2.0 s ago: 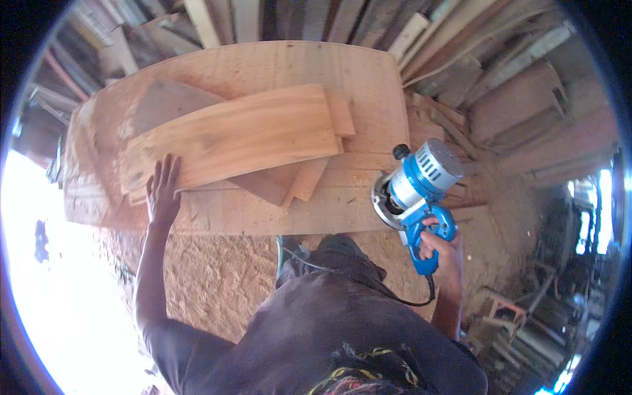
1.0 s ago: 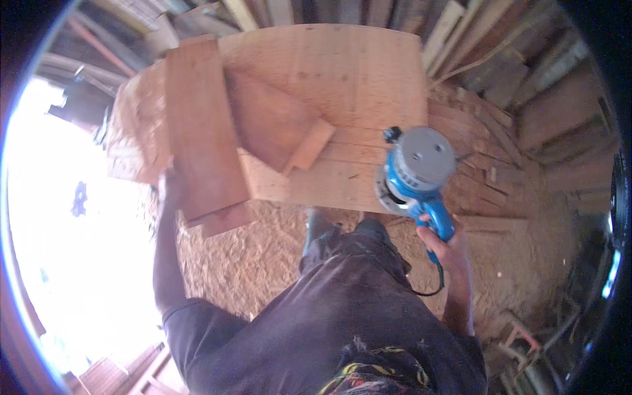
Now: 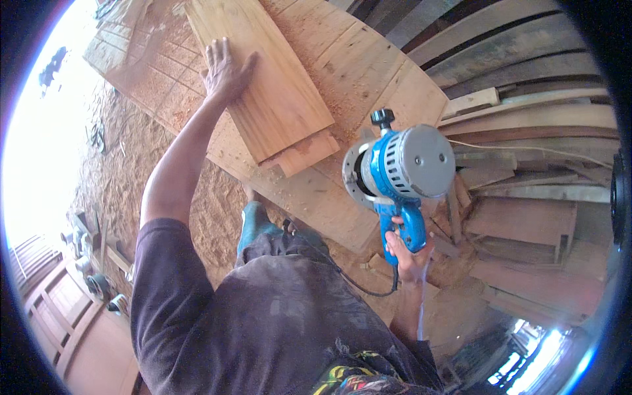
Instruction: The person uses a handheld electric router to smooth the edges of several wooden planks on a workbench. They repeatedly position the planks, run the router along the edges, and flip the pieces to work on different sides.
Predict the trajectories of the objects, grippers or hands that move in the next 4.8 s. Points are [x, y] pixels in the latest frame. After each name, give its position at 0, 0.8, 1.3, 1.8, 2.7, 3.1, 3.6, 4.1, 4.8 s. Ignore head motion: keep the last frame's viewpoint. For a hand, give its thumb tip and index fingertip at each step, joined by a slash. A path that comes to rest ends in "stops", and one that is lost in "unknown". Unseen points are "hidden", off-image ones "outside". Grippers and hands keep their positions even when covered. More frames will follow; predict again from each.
blue and silver electric router with cord: [395, 173] [378, 151] [374, 141] [365, 120] [336, 66] [336, 63] [337, 62] [340, 67] [330, 53]
light wooden plank with tenons: [265, 79] [270, 94] [272, 95] [269, 95] [269, 97] [260, 90] [260, 90] [263, 80] [265, 81]
left hand: [254, 57]/[219, 40] [262, 61]/[227, 45] [262, 62]/[228, 45] [264, 62]/[229, 45] [265, 65]/[231, 47] [343, 227]/[342, 200] [255, 215]/[250, 201] [214, 49]/[179, 41] [237, 48]/[200, 40]
right hand: [388, 234]/[393, 222] [377, 218]/[383, 211] [373, 210]/[379, 203] [370, 191]/[374, 182] [346, 134]/[349, 127] [347, 131]/[349, 122] [347, 132]/[348, 123] [350, 136]/[352, 127] [337, 119]/[338, 106]

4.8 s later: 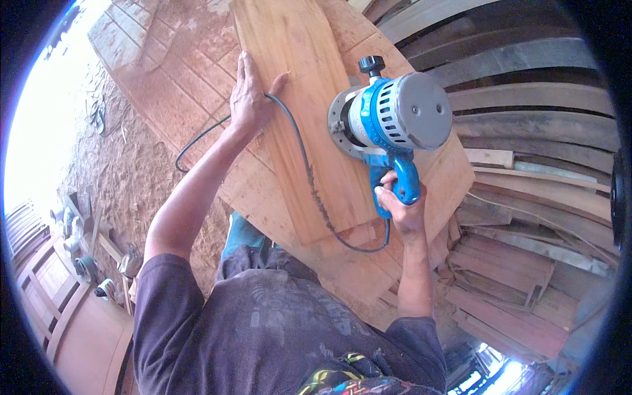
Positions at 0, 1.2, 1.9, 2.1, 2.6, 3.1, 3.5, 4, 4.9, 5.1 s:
blue and silver electric router with cord: [387, 118] [356, 34] outside outside outside outside [371, 4] [439, 128] [443, 121] [441, 127]
light wooden plank with tenons: [308, 120] [306, 106] [304, 98] [302, 95] [301, 95] [303, 92] [307, 93] [307, 104] [310, 106] [309, 111]
left hand: [285, 76]/[241, 53] [290, 86]/[250, 58] [290, 89]/[252, 59] [290, 88]/[252, 58] [292, 90]/[254, 59] [293, 89]/[255, 60] [293, 87]/[257, 57] [290, 81]/[254, 51] [287, 98]/[264, 67] [288, 156]/[277, 119]
right hand: [379, 189]/[384, 180] [361, 99]/[365, 91] [344, 43]/[348, 35] [338, 30]/[343, 23] [329, 10]/[333, 4] outside [372, 28]/[378, 26] [465, 134]/[456, 134] [500, 130]/[491, 137] [498, 136]/[487, 143]

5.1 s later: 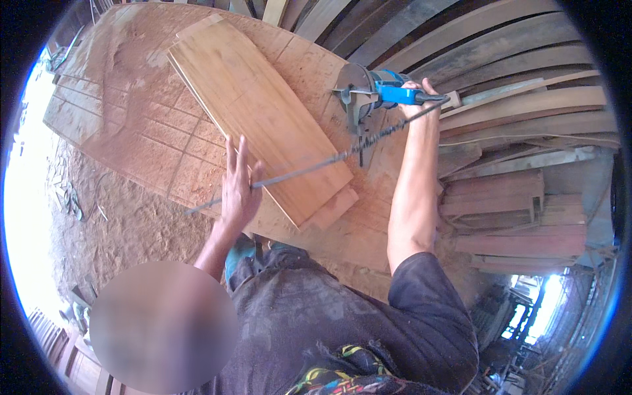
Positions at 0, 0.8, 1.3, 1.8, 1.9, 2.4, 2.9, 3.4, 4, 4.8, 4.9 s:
light wooden plank with tenons: [263, 118] [263, 118] [250, 121] [255, 126] [253, 127] [240, 131] [231, 182] [260, 196] [259, 213] [263, 187] [262, 184]
left hand: [259, 163]/[239, 136] [271, 228]/[261, 196] [255, 200]/[257, 207] [244, 205]/[256, 203] [241, 198]/[249, 193] [211, 171]/[220, 178] [225, 224]/[257, 225] [262, 242]/[284, 229] [279, 252]/[250, 213] [278, 246]/[246, 203] [277, 240]/[240, 198]
right hand: [428, 77]/[420, 86] [414, 107]/[399, 105] [321, 188]/[325, 182] [312, 232]/[294, 230] [343, 230]/[327, 228] [359, 238]/[365, 228] [284, 260]/[281, 241] [298, 295]/[291, 272] [307, 271]/[298, 255] [313, 259]/[305, 253] [314, 257]/[307, 249]

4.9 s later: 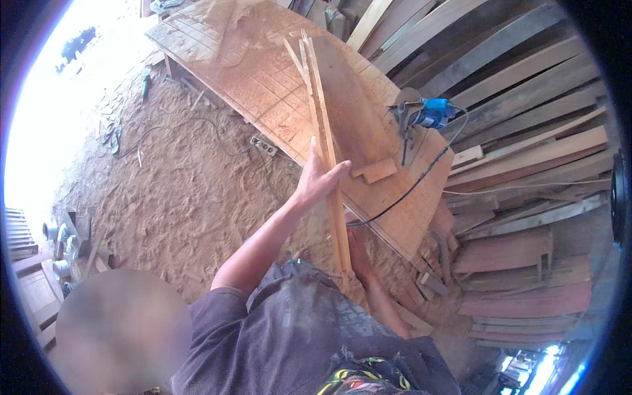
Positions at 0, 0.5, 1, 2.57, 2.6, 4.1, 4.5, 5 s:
light wooden plank with tenons: [328, 150] [309, 146] [400, 162] [384, 226] [384, 226] [398, 236] stops
left hand: [348, 163]/[323, 134] [292, 151]/[303, 137] [425, 177]/[427, 169] [389, 232]/[396, 207] [390, 233]/[396, 207] [392, 272]/[388, 270] stops
right hand: [349, 232]/[342, 230] [358, 228]/[363, 213] [446, 236]/[440, 227] [430, 241]/[420, 247] [431, 241]/[421, 247] [441, 240]/[433, 246] [436, 241]/[430, 247] [436, 242]/[430, 248]

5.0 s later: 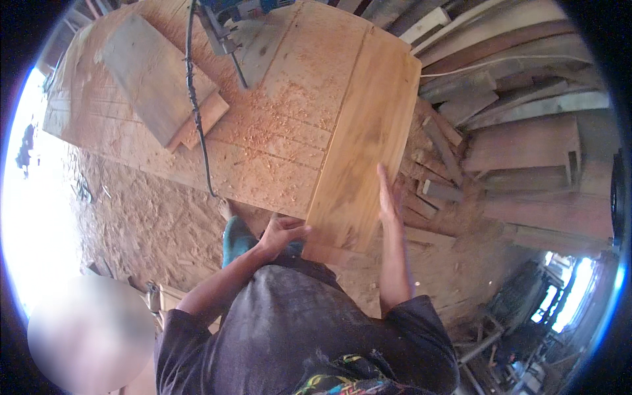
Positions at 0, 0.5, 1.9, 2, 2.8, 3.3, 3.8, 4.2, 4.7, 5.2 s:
blue and silver electric router with cord: [235, 12] [235, 12] [235, 12] [235, 12] [235, 12] [235, 12] [235, 12] [227, 5] [246, 8] [292, 53]
light wooden plank with tenons: [365, 143] [360, 182] [307, 274] [319, 265] [392, 212] stops
left hand: [308, 228]/[309, 226] [303, 249]/[305, 240] [311, 272]/[304, 277] [310, 261]/[304, 265] [271, 248]/[272, 247] [199, 229]/[203, 227] [175, 232]/[179, 228] [168, 160]/[171, 154] [215, 142]/[216, 135] [188, 158]/[192, 151]
right hand: [381, 164]/[386, 168] [386, 213]/[382, 212] [311, 291]/[305, 286] [326, 279]/[320, 277] [361, 255]/[357, 255] [246, 216]/[245, 210] [131, 11]/outside [217, 2]/outside [261, 6]/outside [322, 46]/[341, 30]

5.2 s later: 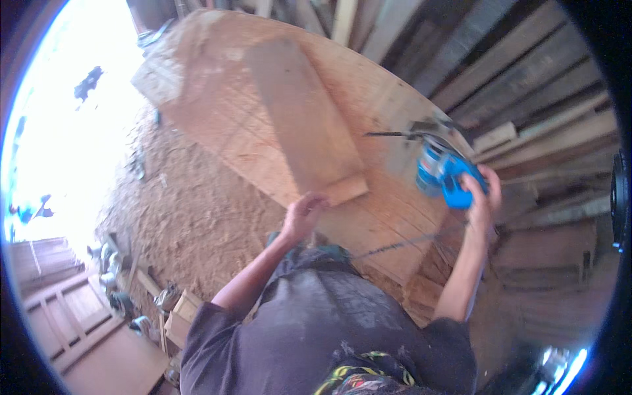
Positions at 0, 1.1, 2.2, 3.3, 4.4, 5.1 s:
blue and silver electric router with cord: [442, 166] [426, 192] [408, 181] [383, 113] [300, 18] [302, 26]
darker grey-brown wooden plank with tenons: [304, 120] [304, 120] [304, 120] [284, 118] [282, 100] [280, 102]
left hand: [322, 204]/[325, 199] [295, 185]/[298, 179] [393, 121]/[382, 115] [318, 99]/[305, 92] [308, 109]/[293, 93] [305, 108]/[291, 91]
right hand: [469, 176]/[479, 167] [414, 227]/[430, 224] [400, 230]/[373, 224] [377, 162]/[381, 150] [305, 37]/[307, 35] [303, 49]/[306, 46]

